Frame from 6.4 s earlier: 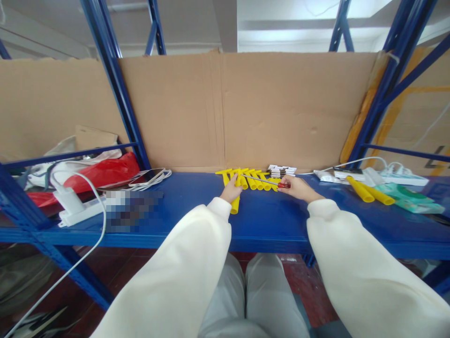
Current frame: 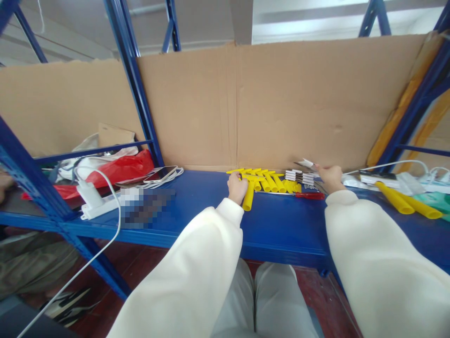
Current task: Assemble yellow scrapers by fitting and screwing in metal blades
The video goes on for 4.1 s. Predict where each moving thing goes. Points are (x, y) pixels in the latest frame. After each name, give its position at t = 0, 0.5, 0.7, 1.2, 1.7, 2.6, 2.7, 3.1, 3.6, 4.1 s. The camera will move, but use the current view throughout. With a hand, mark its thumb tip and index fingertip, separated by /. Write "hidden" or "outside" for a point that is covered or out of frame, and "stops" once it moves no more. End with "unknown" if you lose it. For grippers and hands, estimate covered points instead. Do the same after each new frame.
yellow scraper: hidden (249, 193) (248, 194) (250, 183) (239, 173) (248, 176) (249, 177) (267, 187) (274, 190) (276, 191)
black and white card sleeve: (305, 164) (291, 159) (289, 162) (280, 162) (265, 175) (260, 176) (260, 176) (262, 172) (262, 172) (258, 173)
right hand: (312, 166)/(321, 167) (304, 163)/(309, 161) (301, 168)/(305, 164) (289, 170)/(293, 166) (277, 180)/(281, 176) (272, 183)/(279, 180) (272, 183)/(279, 180) (272, 179)/(280, 178) (273, 176)/(281, 176) (270, 180)/(274, 172)

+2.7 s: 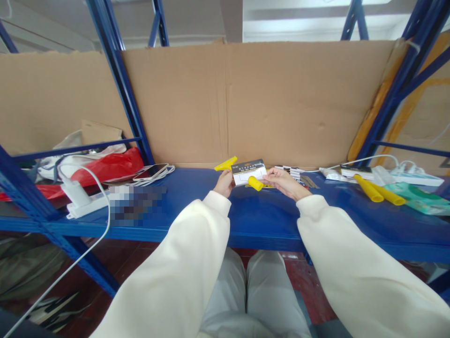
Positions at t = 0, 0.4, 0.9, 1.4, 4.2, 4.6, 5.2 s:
yellow scraper: (239, 173) (256, 182) (262, 185) (264, 186) (362, 182) (363, 186) (363, 186)
black and white card sleeve: (249, 172) (251, 168) (252, 168) (248, 169) (349, 171) stops
left hand: (240, 166)/(240, 166) (241, 172)/(241, 171) (240, 161)/(244, 170) (244, 170)/(245, 170) (248, 181)/(246, 174) (246, 180)/(248, 175) (234, 181)/(232, 174)
right hand: (260, 177)/(267, 175) (261, 175)/(268, 173) (262, 172)/(269, 172) (259, 176)/(262, 168) (366, 177)/(355, 177) (380, 167)/(369, 167) (293, 158)/(288, 155)

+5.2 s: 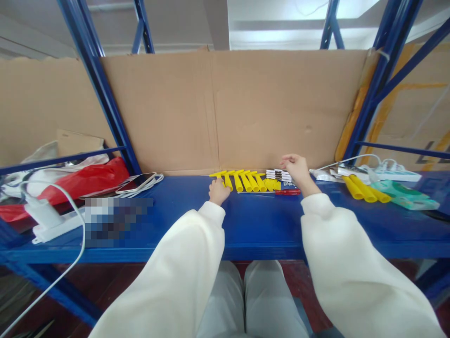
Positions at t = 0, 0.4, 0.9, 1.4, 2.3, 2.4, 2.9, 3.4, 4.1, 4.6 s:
red-handled screwdriver: (281, 192) (281, 192) (281, 192) (281, 192) (281, 192) (281, 192) (291, 195) (306, 199) stops
yellow scraper: (219, 177) (218, 180) (219, 182) (214, 169) (219, 164) (222, 165) (234, 178) (234, 183) (235, 187) (236, 188)
left hand: (226, 188)/(224, 181) (228, 188)/(223, 185) (223, 184)/(219, 182) (219, 173)/(219, 173) (229, 169)/(224, 172) (229, 171)/(225, 172) (234, 184)/(233, 178) (235, 188)/(235, 184) (237, 190)/(235, 186) (238, 191)/(237, 187)
right hand: (284, 162)/(279, 159) (273, 180)/(267, 180) (273, 182)/(266, 181) (273, 182)/(266, 181) (275, 189)/(274, 192) (276, 191)/(275, 193) (293, 192)/(291, 193) (282, 185)/(282, 188) (277, 189)/(279, 190) (299, 179)/(306, 180)

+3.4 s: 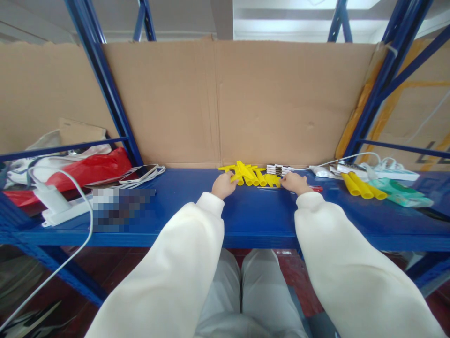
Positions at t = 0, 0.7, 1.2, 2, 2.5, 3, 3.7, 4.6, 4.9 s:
metal scraper blade: hidden hidden hidden (297, 179) (267, 160) (244, 172) (250, 172) (252, 174) (252, 175)
right hand: (281, 180)/(281, 183) (276, 183)/(279, 185) (299, 175)/(306, 176) (298, 176)/(305, 176) (276, 164)/(274, 166) (255, 175)/(255, 178) (256, 185)/(256, 185) (251, 183)/(255, 183) (252, 185)/(255, 184)

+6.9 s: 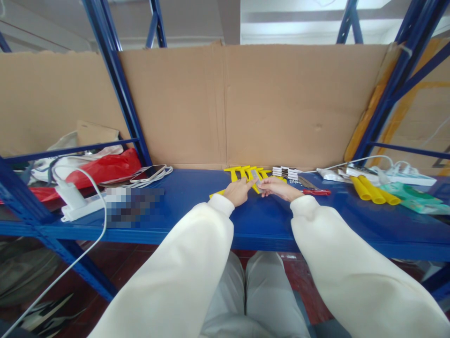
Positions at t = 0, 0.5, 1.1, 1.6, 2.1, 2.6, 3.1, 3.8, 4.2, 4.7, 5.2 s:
metal scraper blade: (257, 180) (258, 180) (266, 185) (266, 184) (265, 184) (258, 177) (257, 178) (257, 177) (259, 180) (260, 183) (265, 185)
left hand: (246, 189)/(256, 179) (248, 188)/(257, 180) (250, 190)/(264, 182) (249, 190)/(263, 184) (248, 190)/(263, 186) (244, 186)/(257, 179) (247, 186)/(256, 180) (248, 186)/(257, 180) (247, 188)/(257, 184) (250, 189)/(260, 185) (251, 191)/(263, 185)
right hand: (254, 186)/(259, 188) (257, 185)/(259, 184) (258, 176)/(263, 179) (256, 175)/(262, 179) (257, 176)/(263, 178) (254, 179)/(258, 183) (253, 185)/(259, 188) (252, 183)/(261, 187) (252, 189)/(262, 190) (258, 182)/(260, 182) (257, 177)/(262, 180)

